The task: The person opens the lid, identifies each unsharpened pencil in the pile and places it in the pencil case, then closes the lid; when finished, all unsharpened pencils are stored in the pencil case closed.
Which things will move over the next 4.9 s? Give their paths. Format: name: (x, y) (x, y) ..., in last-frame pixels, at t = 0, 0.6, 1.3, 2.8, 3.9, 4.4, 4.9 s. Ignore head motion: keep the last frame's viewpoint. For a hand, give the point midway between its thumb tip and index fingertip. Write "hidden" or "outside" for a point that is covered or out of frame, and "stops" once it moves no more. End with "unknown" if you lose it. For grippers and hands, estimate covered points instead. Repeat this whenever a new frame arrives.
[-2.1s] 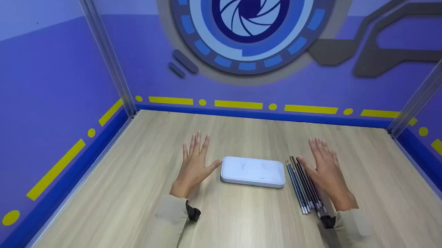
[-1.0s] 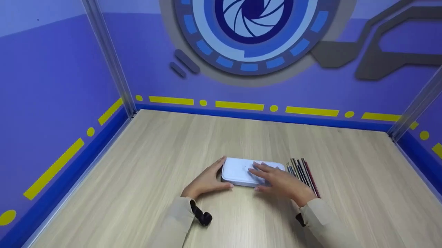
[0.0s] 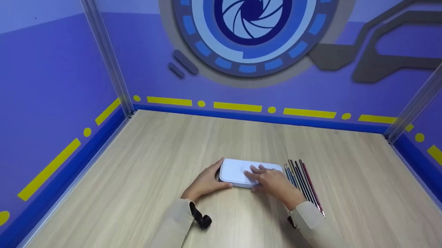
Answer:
right hand: (250, 183) (250, 183) (251, 182) (270, 167) (278, 154) (284, 141) (286, 139)

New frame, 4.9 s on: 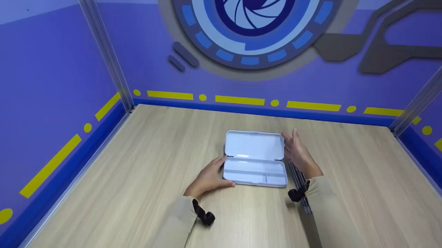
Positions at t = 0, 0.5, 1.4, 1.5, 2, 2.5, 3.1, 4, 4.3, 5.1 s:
right hand: (289, 134) (287, 138) (288, 139) (289, 140) (302, 151) (317, 178) (319, 185) stops

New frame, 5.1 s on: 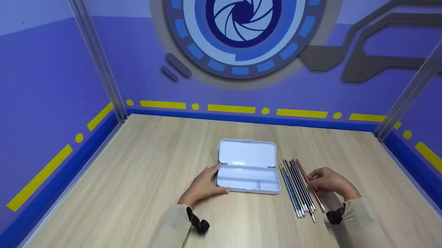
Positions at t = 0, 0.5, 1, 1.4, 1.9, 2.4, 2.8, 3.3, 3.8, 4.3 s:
red unsharpened pencil: (310, 185) (305, 178) (292, 167) (278, 163) (259, 164) (251, 168) (247, 172) (247, 177) stops
right hand: (309, 186) (306, 178) (293, 170) (281, 167) (262, 168) (254, 171) (251, 175) (251, 177) (257, 174) (284, 170)

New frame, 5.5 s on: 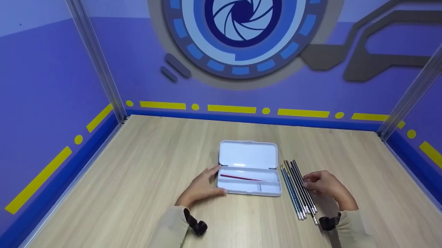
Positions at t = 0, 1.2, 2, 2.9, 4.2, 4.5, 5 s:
dark striped unsharpened pencil: (305, 187) (310, 187) (309, 186) (305, 179) (260, 169) (251, 173) (247, 174)
right hand: (306, 185) (309, 187) (310, 187) (306, 180) (266, 174) (258, 176) (253, 176)

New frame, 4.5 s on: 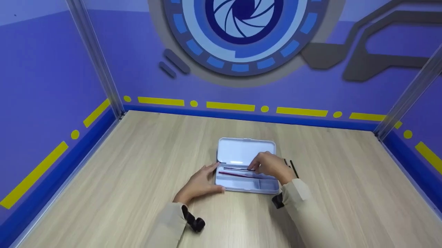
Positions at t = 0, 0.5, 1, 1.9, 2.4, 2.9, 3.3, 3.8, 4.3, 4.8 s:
right hand: (256, 174) (250, 173) (249, 173) (249, 175) (253, 173) (273, 168) (289, 170) (301, 180) (304, 186) (302, 184)

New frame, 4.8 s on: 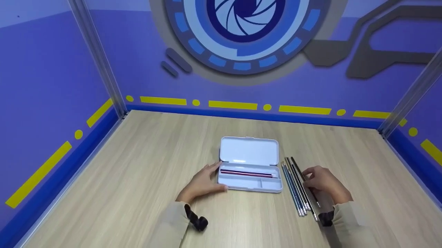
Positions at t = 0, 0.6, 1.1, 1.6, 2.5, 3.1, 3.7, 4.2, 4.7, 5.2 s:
black unsharpened pencil: (306, 183) (305, 177) (295, 163) (277, 156) (251, 164) (249, 167) (248, 170) stops
right hand: (306, 183) (305, 177) (298, 168) (279, 161) (254, 168) (253, 170) (252, 172) (251, 174) (255, 172) (265, 169)

